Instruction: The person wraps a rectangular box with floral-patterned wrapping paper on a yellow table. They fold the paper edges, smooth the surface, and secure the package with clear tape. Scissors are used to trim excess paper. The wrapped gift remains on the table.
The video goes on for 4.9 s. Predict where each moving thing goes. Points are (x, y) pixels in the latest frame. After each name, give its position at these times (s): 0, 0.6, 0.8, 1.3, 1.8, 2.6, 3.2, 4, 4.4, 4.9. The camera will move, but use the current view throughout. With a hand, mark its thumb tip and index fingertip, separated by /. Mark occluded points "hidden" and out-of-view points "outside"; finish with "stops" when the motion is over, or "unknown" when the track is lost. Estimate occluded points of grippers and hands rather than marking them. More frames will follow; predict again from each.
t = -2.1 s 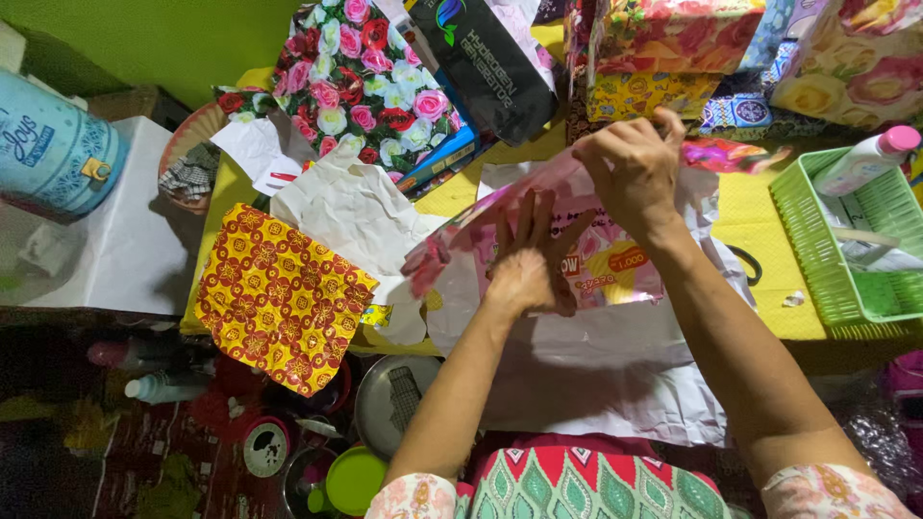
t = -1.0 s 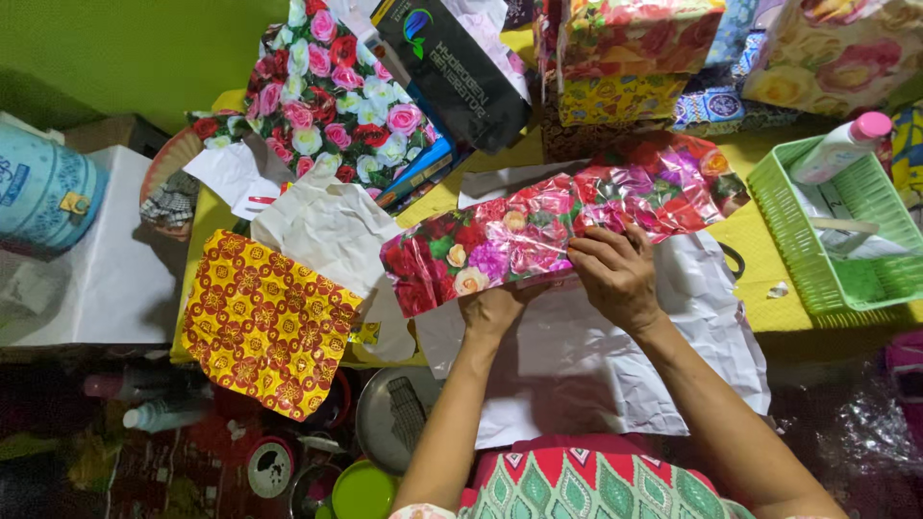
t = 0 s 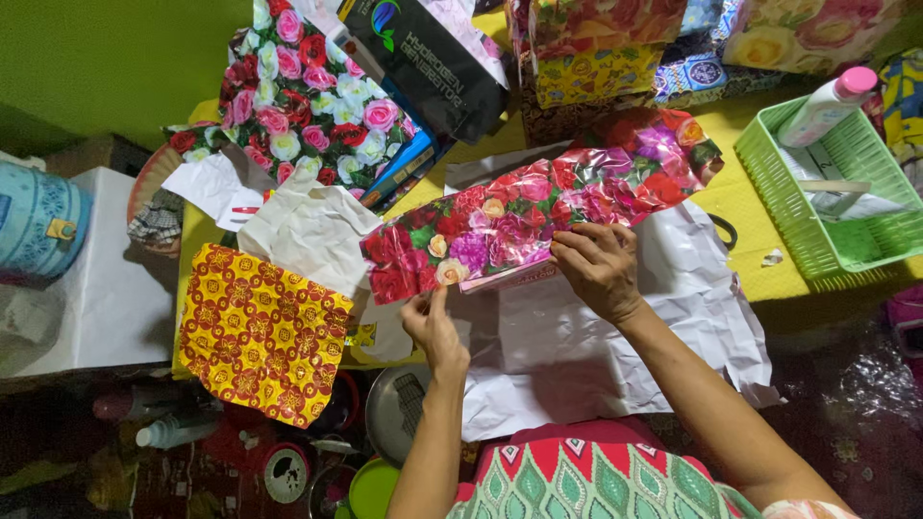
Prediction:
red floral wrapping paper: (541, 206) (533, 207) (534, 211) (536, 213) (536, 206) (544, 183) (565, 173) (540, 203) (544, 200) (542, 196)
pink rectangular box: (519, 271) (519, 271) (519, 271) (519, 271) (578, 250) (562, 236) (563, 225) hidden hidden hidden
left hand: (439, 284)/(423, 286) (546, 268)/(551, 237) (545, 272)/(553, 245) (551, 272)/(540, 228) (546, 239)/(545, 225) (532, 210)/(537, 190) (534, 195)/(544, 165) (547, 259)/(547, 247) (527, 237)/(531, 187) (514, 230)/(539, 200)
right hand: (551, 257)/(554, 247) (576, 260)/(574, 246) (615, 261)/(629, 240) (627, 228)/(629, 229) (600, 259)/(619, 244) (616, 220)/(637, 235) (628, 211)/(639, 220) (735, 247)/(697, 240) (672, 236)/(676, 232) (720, 181)/(706, 187)

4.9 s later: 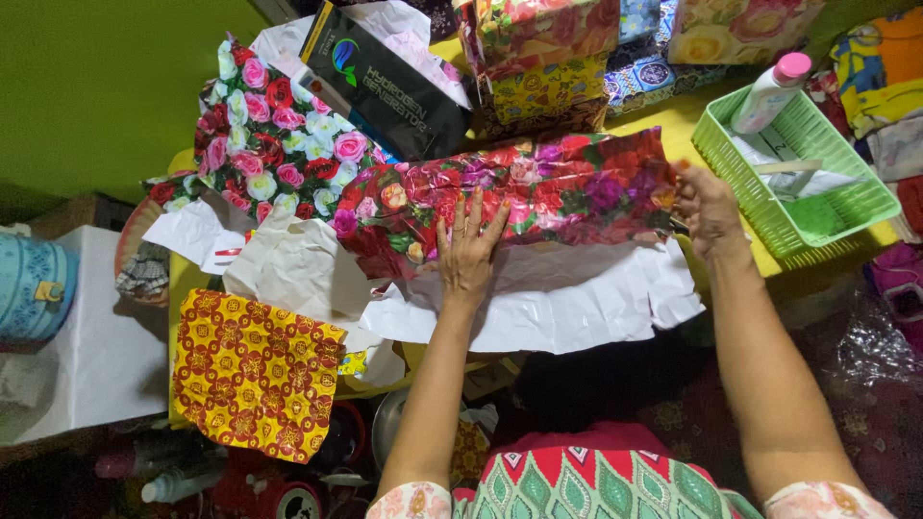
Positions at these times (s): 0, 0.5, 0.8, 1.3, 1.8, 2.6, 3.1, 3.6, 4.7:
red floral wrapping paper: (512, 199) (515, 204) (517, 193) (527, 185) (515, 183) (500, 193) (500, 191) (507, 208) (540, 217)
left hand: (489, 235)/(509, 203) (488, 246)/(507, 216) (484, 227)/(503, 194) (508, 237)/(493, 182) (454, 176)/(422, 144) (468, 222)/(477, 212) (472, 200)/(463, 195) (463, 192)/(458, 195) (511, 234)/(502, 231)
right hand: (679, 166)/(668, 173) (672, 123)/(668, 128) (666, 143)/(669, 133) (534, 212)/(508, 177) (539, 215)/(511, 189) (529, 229)/(507, 208) (545, 177)/(550, 176) (549, 181)/(552, 171) (677, 107)/(694, 111)

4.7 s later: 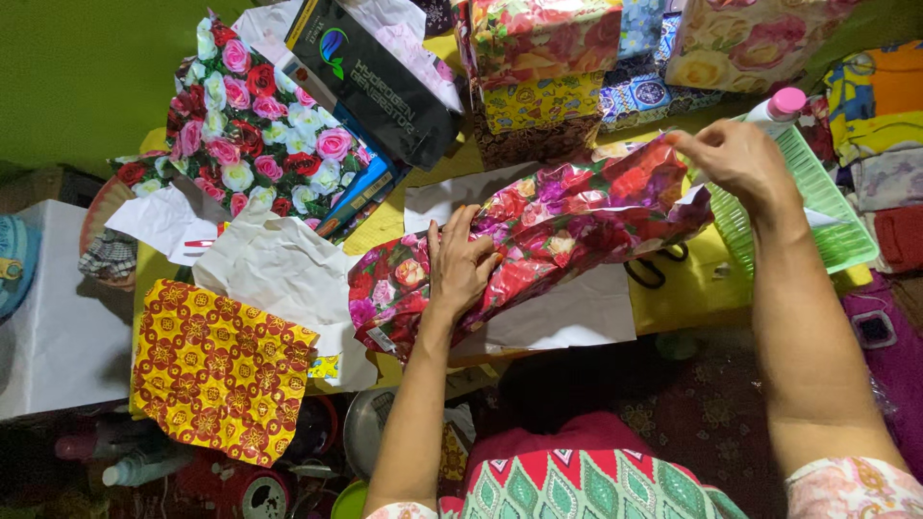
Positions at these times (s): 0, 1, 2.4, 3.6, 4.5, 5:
left hand: (500, 258)/(491, 255) (492, 252)/(484, 253) (429, 257)/(405, 233) (483, 276)/(463, 266) (486, 267)/(467, 256) (530, 251)/(494, 199)
right hand: (678, 141)/(695, 146) (644, 147)/(650, 166) (507, 248)/(508, 197) (626, 171)/(648, 174) (524, 245)/(529, 201) (586, 249)/(625, 208)

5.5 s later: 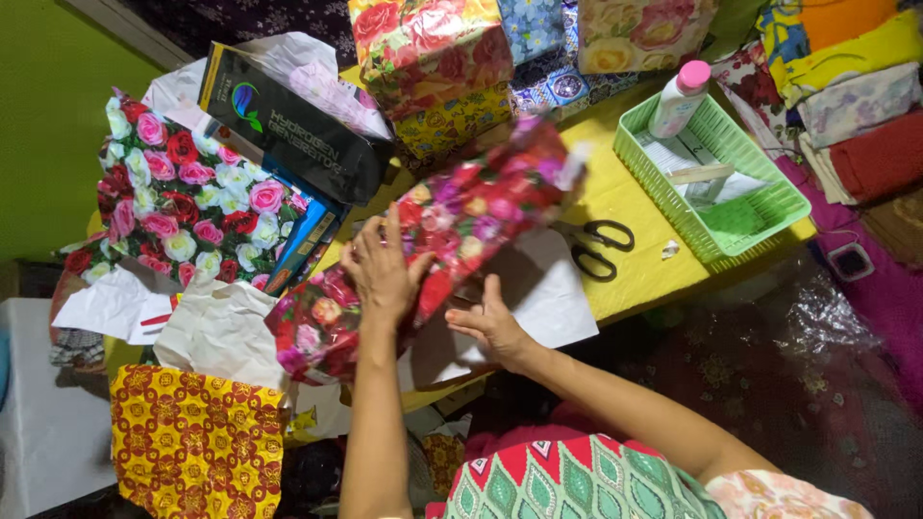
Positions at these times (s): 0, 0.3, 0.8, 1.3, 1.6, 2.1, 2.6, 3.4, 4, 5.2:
black-handled scissors: (584, 241) (584, 241) (584, 241) (584, 241) (584, 241) (584, 241) (584, 241) (599, 255) (620, 283) (691, 288)
strip of clear tape: hidden hidden hidden hidden (681, 189) (682, 184) (658, 204) (636, 218) stops
left hand: (431, 258)/(392, 211) (420, 252)/(394, 211) (556, 237)/(547, 212) (675, 190)/(679, 166) (673, 196)/(665, 192) (659, 190)/(661, 179) (628, 219)/(627, 213) (607, 220)/(612, 206) (614, 221)/(619, 214) (605, 212)/(607, 199)
right hand: (454, 316)/(476, 274) (590, 256)/(586, 242) (718, 183)/(713, 163) (711, 191)/(714, 182) (712, 181)/(715, 180) (702, 170)/(717, 162) (691, 181)/(702, 169) (616, 268)/(619, 250) (644, 317)/(646, 292) (693, 315)/(675, 299)

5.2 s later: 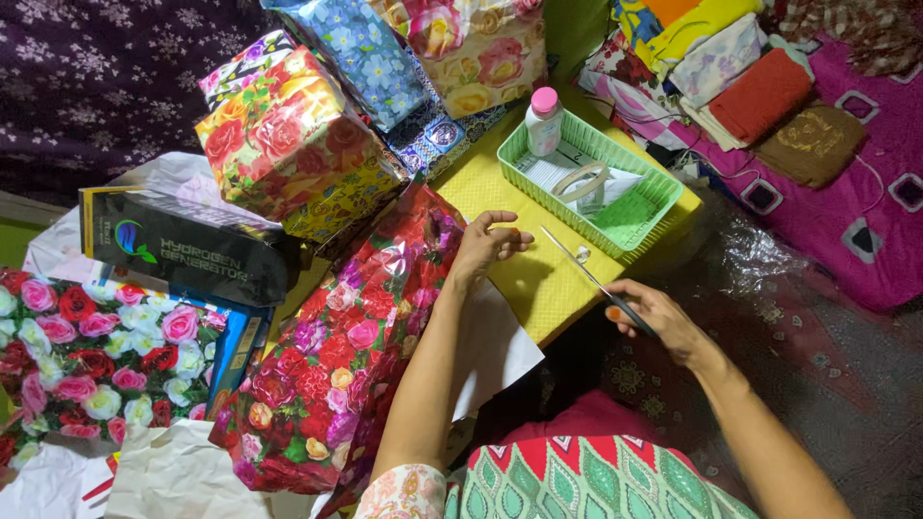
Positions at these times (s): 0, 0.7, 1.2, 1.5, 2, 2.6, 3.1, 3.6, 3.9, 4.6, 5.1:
red floral wrapping paper: (343, 346) (343, 346) (343, 346) (343, 346) (343, 346) (343, 346) (342, 340) (350, 324) (363, 314) (377, 343) (376, 345)
black-handled scissors: (600, 288) (569, 267) (512, 278) stops
strip of clear tape: (541, 226) (520, 233) (529, 261) (530, 274) (480, 288) (438, 314) (426, 337) (361, 367) (360, 355) (384, 337) (376, 321)
left hand: (511, 230)/(511, 217) (509, 234)/(497, 224) (521, 257)/(518, 245) (521, 280)/(512, 268) (469, 297)/(460, 281) (436, 362)/(415, 335) (351, 369)/(342, 364) (355, 329)/(343, 313) (353, 323)/(345, 308) (336, 309)/(317, 286) (366, 310)/(330, 284)
right hand: (618, 307)/(601, 294) (574, 290)/(578, 269) (579, 213)/(571, 202) (547, 238)/(537, 222) (489, 278)/(486, 272) (461, 299)/(456, 300) (435, 342)/(434, 334) (373, 379)/(368, 372) (376, 365)/(371, 357) (395, 338)/(394, 334) (380, 334)/(373, 320)

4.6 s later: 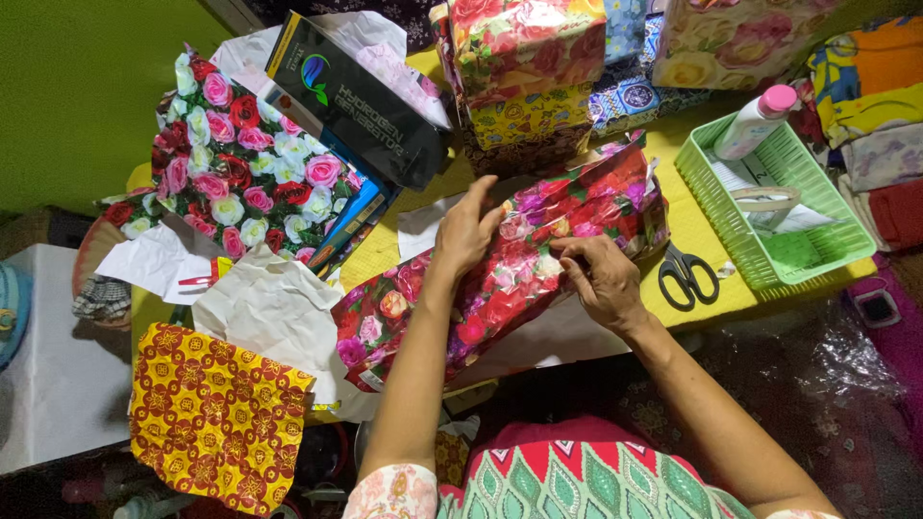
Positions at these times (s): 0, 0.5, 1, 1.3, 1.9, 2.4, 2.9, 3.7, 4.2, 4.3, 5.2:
strip of clear tape: (554, 252) (558, 234) hidden hidden hidden (522, 243) (509, 243) (521, 234) (516, 241) (515, 240) hidden
left hand: (502, 209)/(492, 180) (523, 225)/(505, 185) (515, 242)/(535, 205) (497, 262)/(486, 221) (506, 283)/(492, 279) (501, 278)/(490, 278) (499, 276)/(489, 275) (498, 277)/(488, 278) (498, 277)/(489, 279) (500, 276)/(489, 278) (491, 277)/(479, 276)
right hand: (563, 259)/(566, 254) (554, 247)/(556, 231) (549, 184)/(558, 189) (556, 180)/(563, 188) (559, 180)/(565, 188) (528, 247)/(528, 240) (516, 248)/(512, 236) (526, 230)/(523, 225) (518, 244)/(517, 236) (519, 245)/(517, 236) (627, 175)/(644, 175)

